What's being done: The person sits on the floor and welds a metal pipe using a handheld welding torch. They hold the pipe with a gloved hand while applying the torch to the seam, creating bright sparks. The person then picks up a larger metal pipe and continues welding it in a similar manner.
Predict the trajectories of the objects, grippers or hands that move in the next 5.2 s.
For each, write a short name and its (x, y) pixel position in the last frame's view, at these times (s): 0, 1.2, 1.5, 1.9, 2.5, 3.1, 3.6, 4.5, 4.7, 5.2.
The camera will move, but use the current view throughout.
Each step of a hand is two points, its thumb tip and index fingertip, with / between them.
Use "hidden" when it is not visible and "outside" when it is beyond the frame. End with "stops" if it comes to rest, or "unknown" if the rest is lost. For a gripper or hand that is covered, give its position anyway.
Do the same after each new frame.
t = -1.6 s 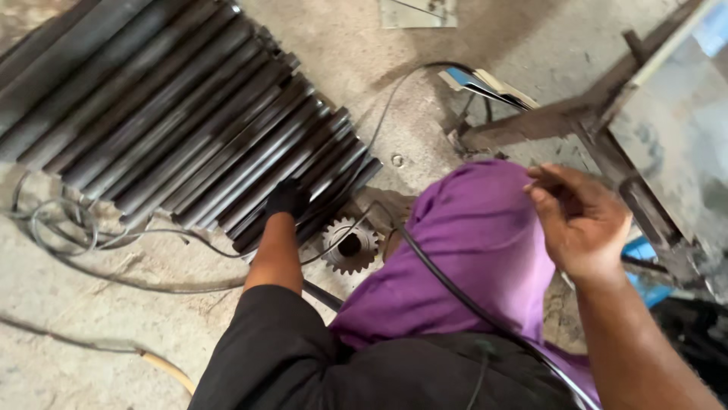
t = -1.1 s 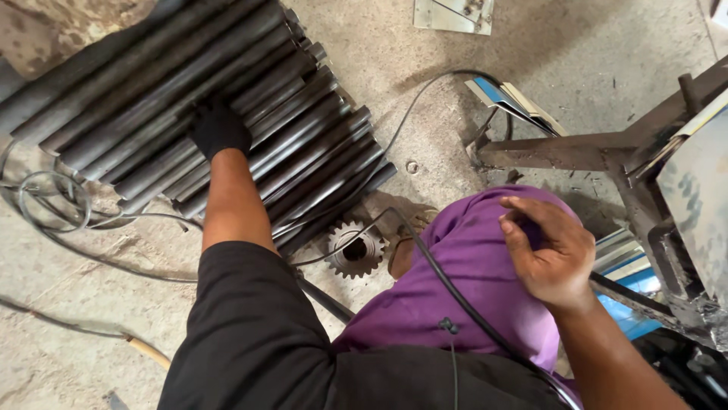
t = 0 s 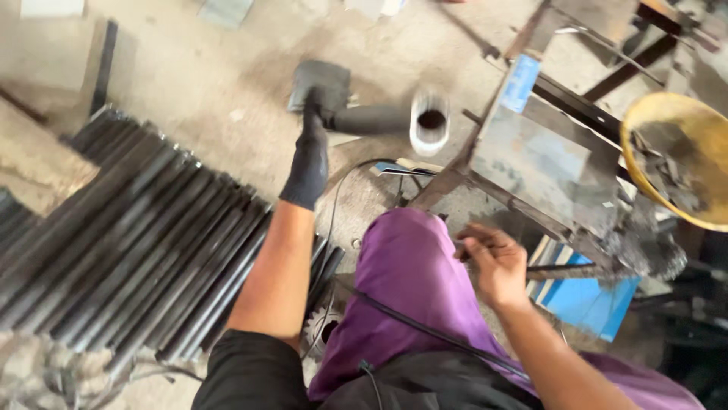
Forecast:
dark steel pipe: (358, 120) (494, 99) (483, 108) (490, 121) (480, 126) (457, 105) (467, 112) (473, 120) stops
welding electrode holder with rod and cable: hidden outside outside (608, 292) (593, 275) (714, 325) (688, 318) (668, 313) (664, 312) (651, 310)
left hand: (317, 110)/(330, 94) (508, 147)/(506, 112) (504, 138)/(499, 113) (511, 159)/(506, 127) (507, 167)/(491, 127) (480, 137)/(445, 90) (486, 143)/(447, 91) (494, 151)/(454, 95) stops
right hand: (472, 239)/(469, 226) outside outside (633, 306)/(599, 285) (626, 299)/(593, 274) (665, 316)/(714, 321) (642, 315)/(684, 305) (624, 308)/(671, 299) (619, 309)/(667, 300) (603, 307)/(657, 302)

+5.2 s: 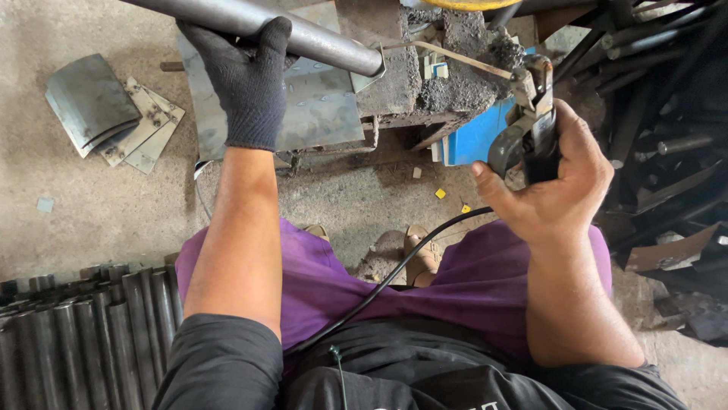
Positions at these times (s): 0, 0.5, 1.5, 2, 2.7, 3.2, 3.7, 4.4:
dark steel pipe: (225, 14) (227, 13) (238, 8) (238, 9) (240, 9) outside (261, 12) (305, 3)
welding electrode holder with rod and cable: (532, 123) (515, 132) (525, 130) (515, 125) (516, 123) (529, 118) (526, 123) (511, 148)
left hand: (282, 31)/(179, 1) (283, 30)/outside (287, 23)/outside (287, 22)/outside (285, 20)/outside (291, 20)/outside (291, 12)/outside outside
right hand: (479, 160)/(538, 104) (466, 169)/(527, 108) (472, 162)/(534, 110) (468, 164)/(517, 114) (470, 165)/(512, 116) (482, 156)/(521, 122) (472, 161)/(510, 114) (461, 183)/(518, 117)

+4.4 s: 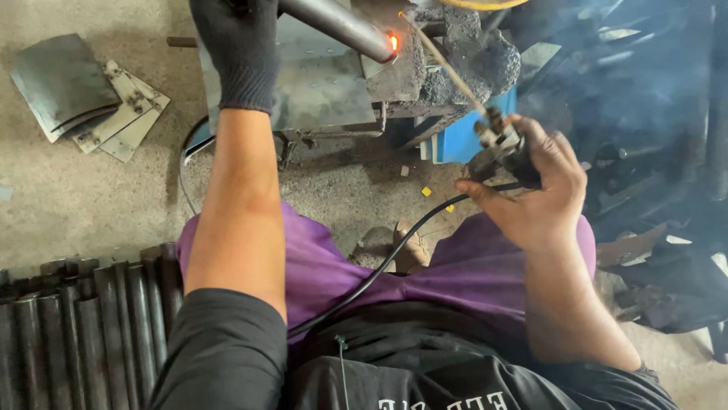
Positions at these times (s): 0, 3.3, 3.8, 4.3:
welding electrode holder with rod and cable: (506, 150) (607, 133) (536, 147) (479, 162)
right hand: (458, 184)/(513, 122) (554, 159)/(594, 117) (495, 166)/(531, 134) (440, 185)/(481, 139)

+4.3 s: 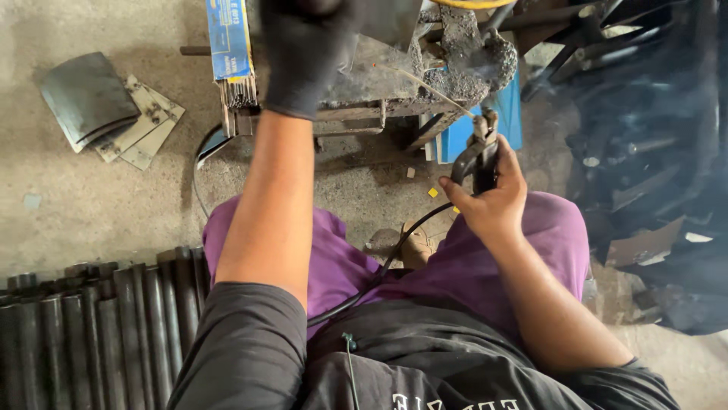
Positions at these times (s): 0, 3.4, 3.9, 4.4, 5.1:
dark steel pipe: hidden hidden outside (239, 17) (399, 119)
welding electrode holder with rod and cable: (481, 156) (436, 149) (643, 186) (558, 246) hidden
square grey metal sheet: hidden hidden (370, 13) (432, 22) (396, 194)
right hand: (444, 179)/(483, 134) (418, 166)/(449, 126) (687, 185)/(637, 176) (556, 242)/(536, 235) (665, 157)/(658, 155)

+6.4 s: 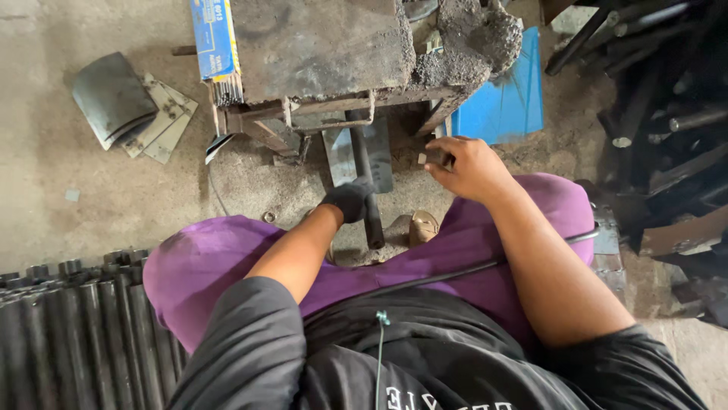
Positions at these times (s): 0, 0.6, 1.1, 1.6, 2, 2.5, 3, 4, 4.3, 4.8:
dark steel pipe: (365, 180) (363, 174) (366, 173) (367, 173) (364, 165) (359, 153) (362, 158) (362, 163) stops
left hand: (367, 203)/(375, 193) (382, 232)/(373, 234) (387, 233)/(377, 229) (390, 229)/(375, 219) (385, 194)/(376, 191) (380, 174)/(374, 177) (391, 196)/(358, 169) (392, 249)/(403, 199) (395, 233)/(418, 217) (390, 234)/(413, 215)
right hand: (428, 169)/(429, 147) (435, 176)/(437, 160) (428, 171)/(429, 155) (433, 163)/(435, 151) (433, 160)/(435, 148) (435, 159)/(437, 147) (437, 162)/(439, 149) (441, 166)/(444, 152) (445, 165)/(447, 151) (447, 167)/(448, 152)

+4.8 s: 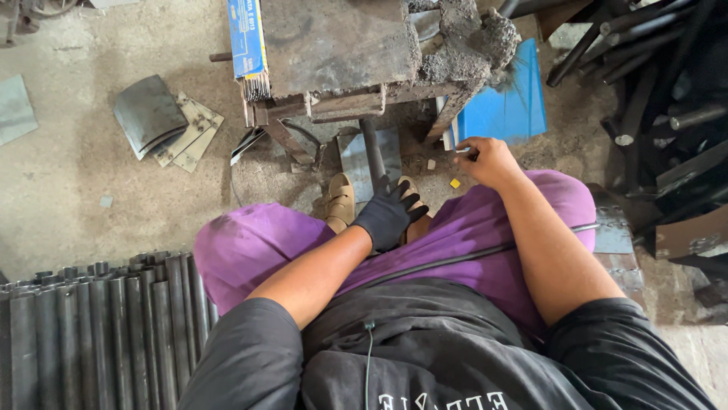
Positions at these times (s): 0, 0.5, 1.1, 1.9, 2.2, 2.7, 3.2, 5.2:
left hand: (403, 226)/(426, 208) (403, 233)/(418, 195) (280, 152)/(248, 158) (396, 237)/(419, 202) (394, 247)/(425, 224) (367, 212)/(356, 163) (346, 201)/(337, 148) unknown
right hand: (457, 161)/(458, 148) (454, 161)/(457, 149) (455, 160)/(459, 148) (458, 164)/(460, 152) (460, 168)/(462, 155) (473, 164)/(476, 151) (487, 149)/(489, 137) (517, 150)/(522, 144)

